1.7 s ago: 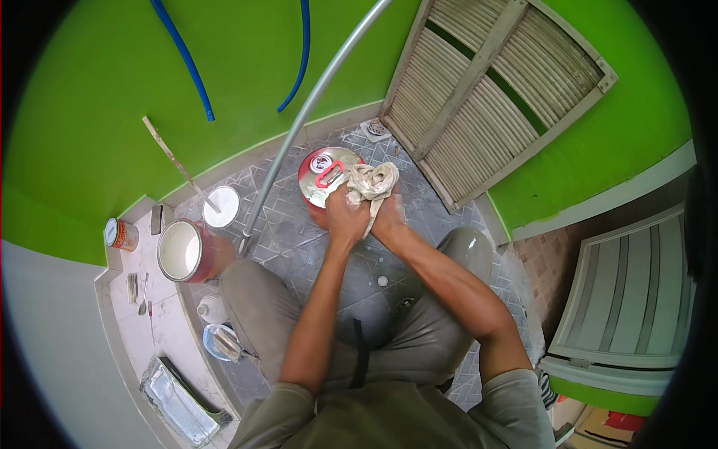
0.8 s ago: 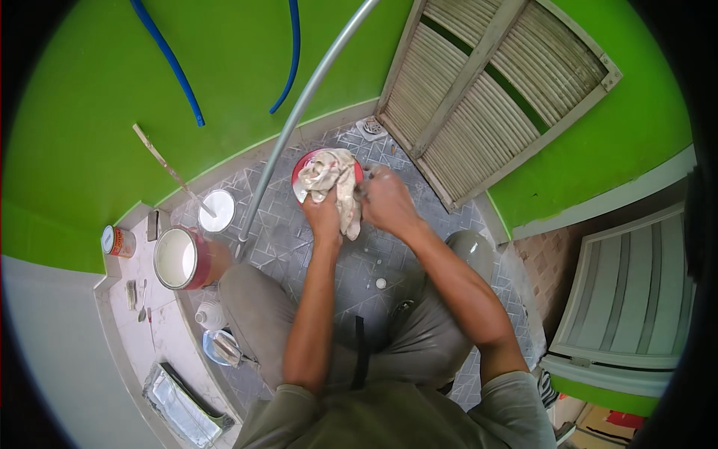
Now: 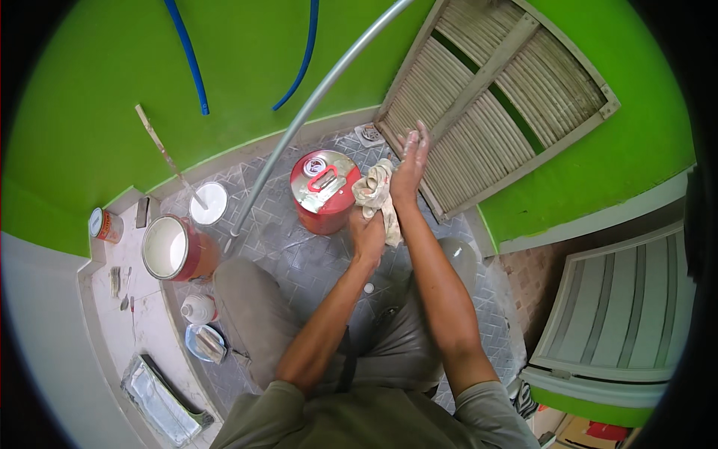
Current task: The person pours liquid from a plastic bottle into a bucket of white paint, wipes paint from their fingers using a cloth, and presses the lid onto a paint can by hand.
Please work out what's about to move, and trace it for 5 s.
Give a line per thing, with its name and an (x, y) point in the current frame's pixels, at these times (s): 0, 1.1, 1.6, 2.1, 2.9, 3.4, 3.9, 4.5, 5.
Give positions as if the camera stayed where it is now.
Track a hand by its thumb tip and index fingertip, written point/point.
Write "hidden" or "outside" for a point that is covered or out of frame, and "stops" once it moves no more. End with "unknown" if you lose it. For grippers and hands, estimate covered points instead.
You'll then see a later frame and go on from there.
paint-stained cream cloth: (376, 193) (378, 195) (381, 173) (361, 182) (367, 175) (377, 180) (383, 182) (378, 181) (380, 165)
red and orange can with spout and handle: (324, 190) (324, 190) (324, 190) (341, 180) (368, 155) (387, 151) (386, 156) (373, 163) (342, 179)
left hand: (378, 199)/(383, 194) (378, 207)/(370, 178) (313, 189)/(299, 180) (313, 186)/(307, 179) (337, 155)/(333, 150) (361, 147)/(361, 143) (363, 148)/(365, 142) (352, 157)/(352, 152) (323, 171)/(319, 166)
right hand: (419, 135)/(417, 123) (364, 171)/(368, 157) (372, 141)/(378, 141) (363, 145)/(359, 155) (372, 139)/(358, 147) (388, 146)/(377, 156) (391, 150)/(382, 159) (383, 147)/(373, 157) (391, 128)/(373, 135)

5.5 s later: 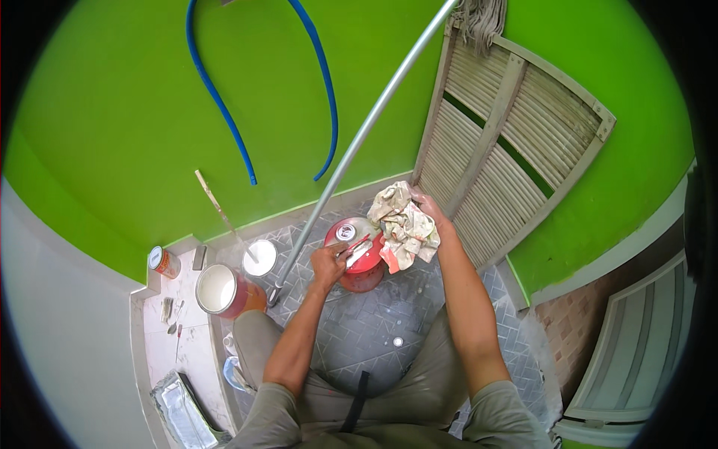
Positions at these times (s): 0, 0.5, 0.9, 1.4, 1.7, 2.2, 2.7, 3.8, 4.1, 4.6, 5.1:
paint-stained cream cloth: (405, 227) (364, 245) (362, 236) (382, 245) (364, 232) (363, 248) (368, 237) (361, 221) (356, 224) (349, 225) (363, 230)
red and orange can with spout and handle: (356, 253) (349, 256) (339, 262) stops
left hand: (348, 249)/(345, 243) (321, 220)/(352, 211) (352, 219)/(367, 208) (375, 221)/(380, 220) (354, 212)/(372, 216) (375, 229)/(374, 231) (365, 216)/(355, 210) (358, 202)/(363, 197) (354, 202)/(355, 199) (324, 193)/(355, 187) (368, 204)/(370, 209)
right hand: (402, 196)/(395, 185) (365, 205)/(362, 196) (366, 206)/(383, 177) (383, 192)/(412, 186) (363, 228)/(390, 198) (382, 230)/(383, 181) (371, 245)/(369, 216) (375, 254)/(366, 233) (366, 268)/(358, 248) (376, 253)/(374, 248) (371, 263)/(371, 256)

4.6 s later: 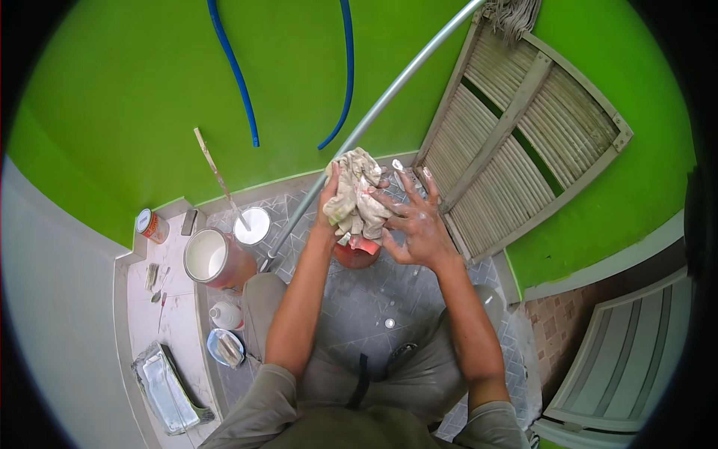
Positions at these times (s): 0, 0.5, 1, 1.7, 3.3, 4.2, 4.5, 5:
paint-stained cream cloth: (357, 196) (371, 203) (370, 197) (374, 199) (389, 214) (396, 207) (367, 190) (399, 226)
left hand: (334, 160)/(367, 158) (380, 176)/(381, 182) (369, 172)/(381, 173) (378, 181)/(373, 170) (394, 205)/(395, 193) (407, 206)/(408, 186) (371, 175)/(369, 169) (393, 193)/(400, 186)
right hand: (386, 228)/(383, 223) (379, 238)/(379, 231) (392, 211)/(394, 179) (458, 166)/(440, 157) (406, 190)/(434, 140) (435, 170)/(393, 170) (403, 193)/(378, 186) (387, 193)/(411, 152)

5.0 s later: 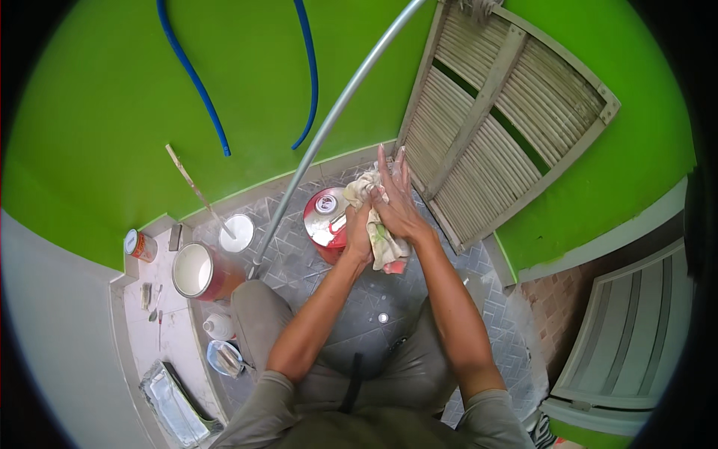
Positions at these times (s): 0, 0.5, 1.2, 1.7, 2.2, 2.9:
paint-stained cream cloth: (378, 221) (310, 227) (121, 310) (172, 348) (163, 352) (163, 352)
left hand: (367, 188)/(376, 180) (280, 194)/(298, 177) (111, 292)/(103, 286) (170, 349)/(149, 345) (166, 307)/(161, 306) (151, 241)/(134, 255)
right hand: (360, 190)/(383, 144) (287, 219)/(288, 176) (255, 220)/(244, 192) (225, 284)/(216, 261) (185, 270)/(179, 250) (225, 229)/(222, 218)

